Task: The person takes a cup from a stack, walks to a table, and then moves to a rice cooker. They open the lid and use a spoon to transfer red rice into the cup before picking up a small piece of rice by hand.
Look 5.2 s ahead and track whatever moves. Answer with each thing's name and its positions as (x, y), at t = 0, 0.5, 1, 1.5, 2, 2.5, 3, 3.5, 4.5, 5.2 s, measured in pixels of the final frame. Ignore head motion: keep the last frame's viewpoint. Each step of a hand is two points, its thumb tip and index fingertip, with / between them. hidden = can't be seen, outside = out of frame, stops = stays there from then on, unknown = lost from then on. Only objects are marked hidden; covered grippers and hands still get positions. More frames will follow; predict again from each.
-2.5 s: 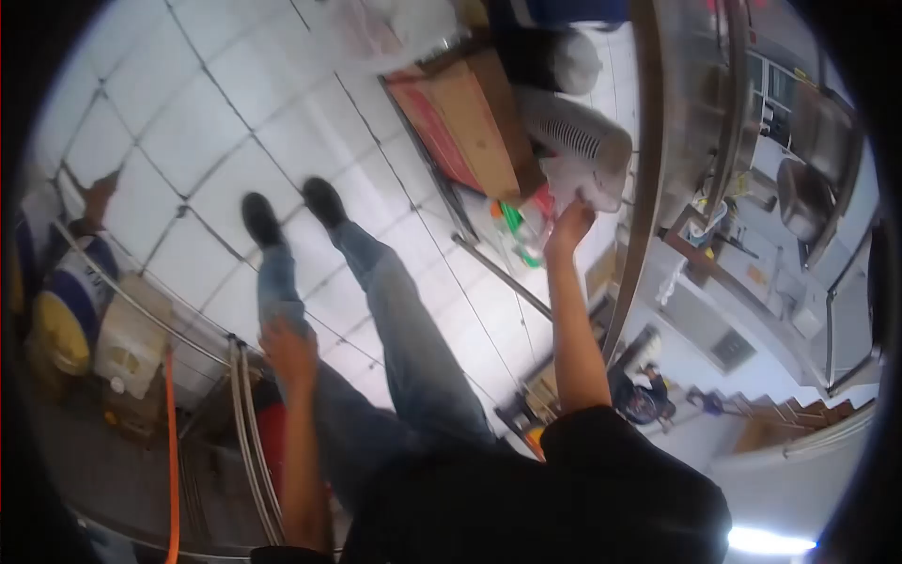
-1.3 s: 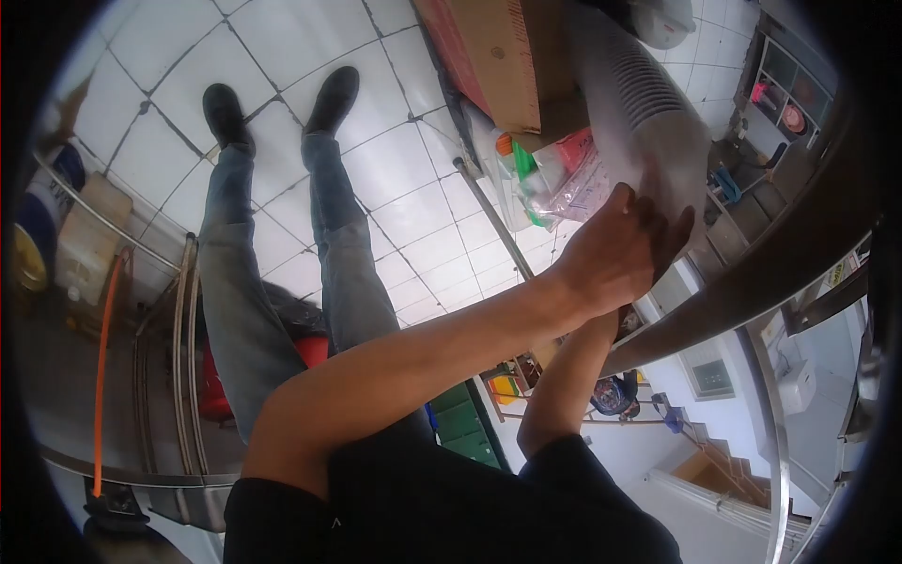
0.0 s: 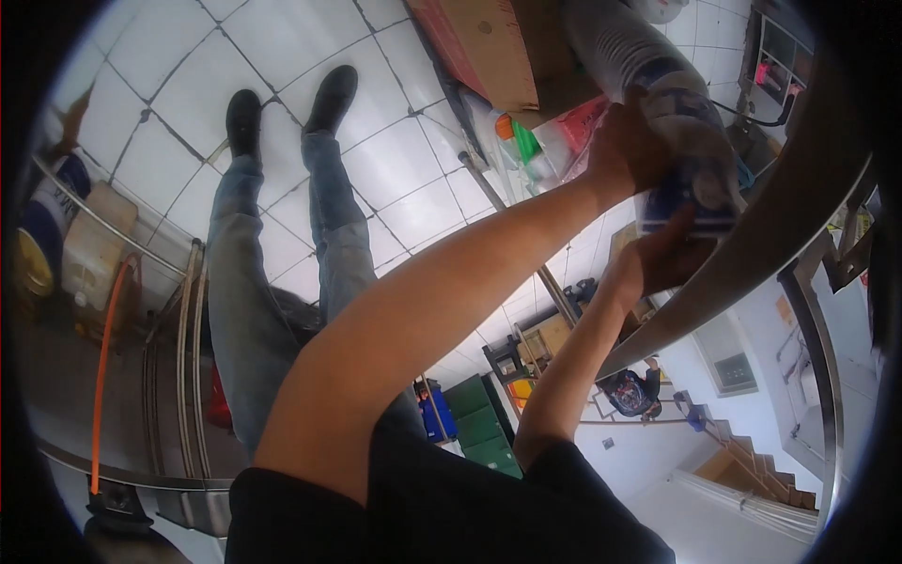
blue paper cup: (682, 141) (510, 343) (477, 494) (583, 441) (619, 388) (651, 360) (669, 343) (672, 339) (648, 360) (654, 353)
blue paper cup: (689, 209) (529, 348) (617, 461) (542, 457) (608, 405) (643, 376) (660, 357) (665, 350) (644, 358) (628, 352)
left hand: (663, 134)/(630, 85) (616, 230)/(568, 176) (480, 524)/(499, 465) (597, 448)/(588, 431) (635, 393)/(623, 378) unknown
right hand: (668, 207)/(688, 212) (522, 388)/(506, 378) (605, 522)/(606, 512) (552, 487)/(551, 476) (612, 421)/(614, 413) (649, 385)/(646, 381) (664, 366)/(664, 362) (667, 357)/(668, 356) (650, 362)/(650, 363) (639, 344)/(637, 343)

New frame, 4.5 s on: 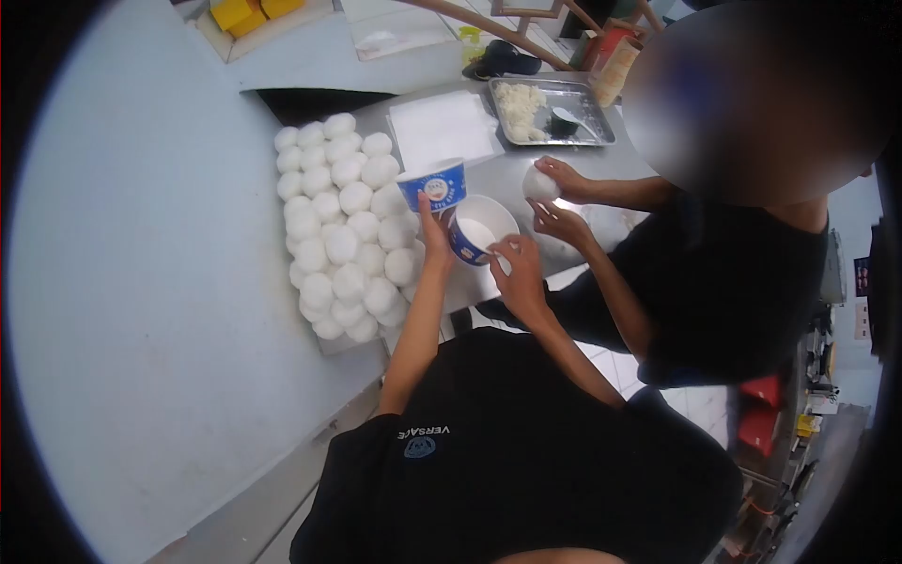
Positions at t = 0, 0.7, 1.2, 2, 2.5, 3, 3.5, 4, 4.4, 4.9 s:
blue paper cup: (433, 186) (438, 268) (422, 301) (428, 312) (444, 300) (431, 280) (427, 278) (418, 272) stops
blue paper cup: (481, 230) (501, 212) stops
left hand: (419, 196)/(438, 187) (399, 263)/(431, 253) (399, 289)/(423, 276) (407, 274)/(433, 288) (415, 270)/(443, 277) (392, 261)/(435, 258) (387, 264)/(430, 261) (383, 264)/(429, 263) stops
right hand: (495, 260)/(493, 249) (496, 284)/(496, 281) (517, 384)/(521, 384) (491, 377)/(496, 377) (487, 365)/(494, 371) (488, 366)/(496, 372) (489, 370)/(498, 376) stops

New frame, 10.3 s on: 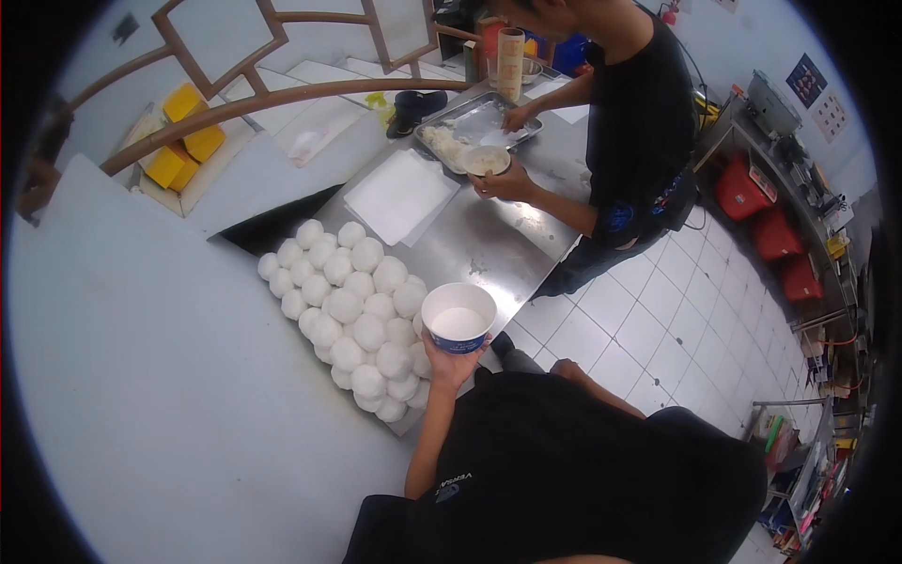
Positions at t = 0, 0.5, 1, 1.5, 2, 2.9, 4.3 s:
blue paper cup: (459, 317) (462, 317) (468, 308) (474, 299) (478, 296) (427, 331) (690, 387)
blue paper cup: (486, 164) (486, 164) (486, 164) (486, 164) (486, 164) (486, 164) (796, 479)
right hand: (548, 380)/(552, 376) (552, 384)/(556, 383) (557, 390)/(560, 390) (563, 394)/(567, 397) (565, 384)/(568, 388) (481, 253)/(477, 265) (682, 459)/(672, 462)

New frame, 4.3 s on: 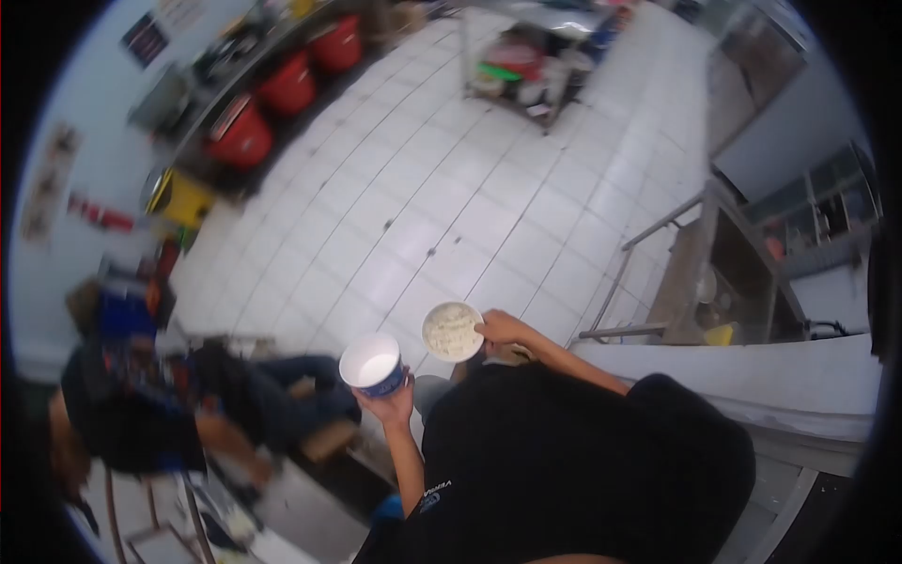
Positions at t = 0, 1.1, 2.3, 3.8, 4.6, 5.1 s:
blue paper cup: (372, 365) (606, 63) (651, 10) (767, 132) (741, 97) (681, 62)
blue paper cup: (454, 333) (643, 152) hidden hidden (585, 18) (585, 18)
white rice spoon: hidden hidden hidden hidden (767, 135) (707, 78)
left hand: (350, 388)/(376, 359) (592, 49)/(604, 62) (651, 4)/(646, 10) (770, 136)/(761, 127) (735, 87)/(740, 97) (689, 62)/(674, 64)
right hand: (476, 331)/(481, 339) (642, 171)/(645, 176) (684, 76)/(684, 79) (845, 242)/(845, 243) (769, 131)/(766, 129) (710, 77)/(705, 79)

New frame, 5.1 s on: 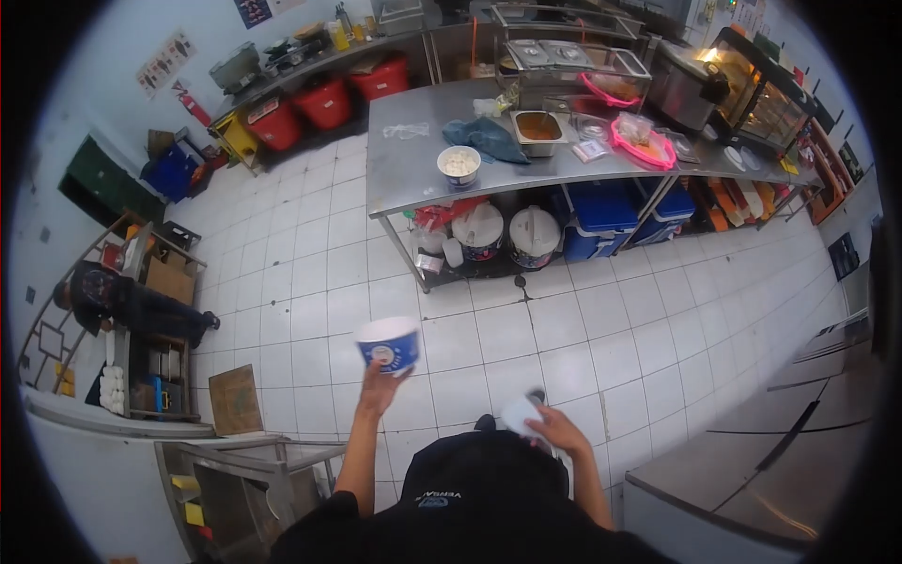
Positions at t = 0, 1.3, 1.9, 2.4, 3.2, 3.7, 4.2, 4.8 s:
blue paper cup: (388, 347) hidden (409, 226) (475, 194) (477, 184) (481, 186) (480, 187) (457, 220)
white rice spoon: (524, 419) hidden hidden hidden (490, 220) (484, 221) hidden hidden
white rice cooker lid: (476, 223) (474, 209) (479, 192) (493, 195) (485, 193) (485, 193) (485, 193) (480, 207)
left hand: (376, 360)/(387, 341) (390, 166)/(383, 155) (422, 236)/(396, 223) (483, 201)/(462, 188) (488, 184)/(478, 173) (488, 185)/(482, 175) (489, 188)/(475, 178) (463, 225)/(453, 221)
right hand: (526, 423)/(524, 417) (473, 196)/(473, 190) (474, 170)/(475, 164) (486, 171)/(490, 162) (495, 221)/(496, 219) (486, 223)/(488, 222) (483, 232)/(482, 224) (481, 222)/(479, 210)

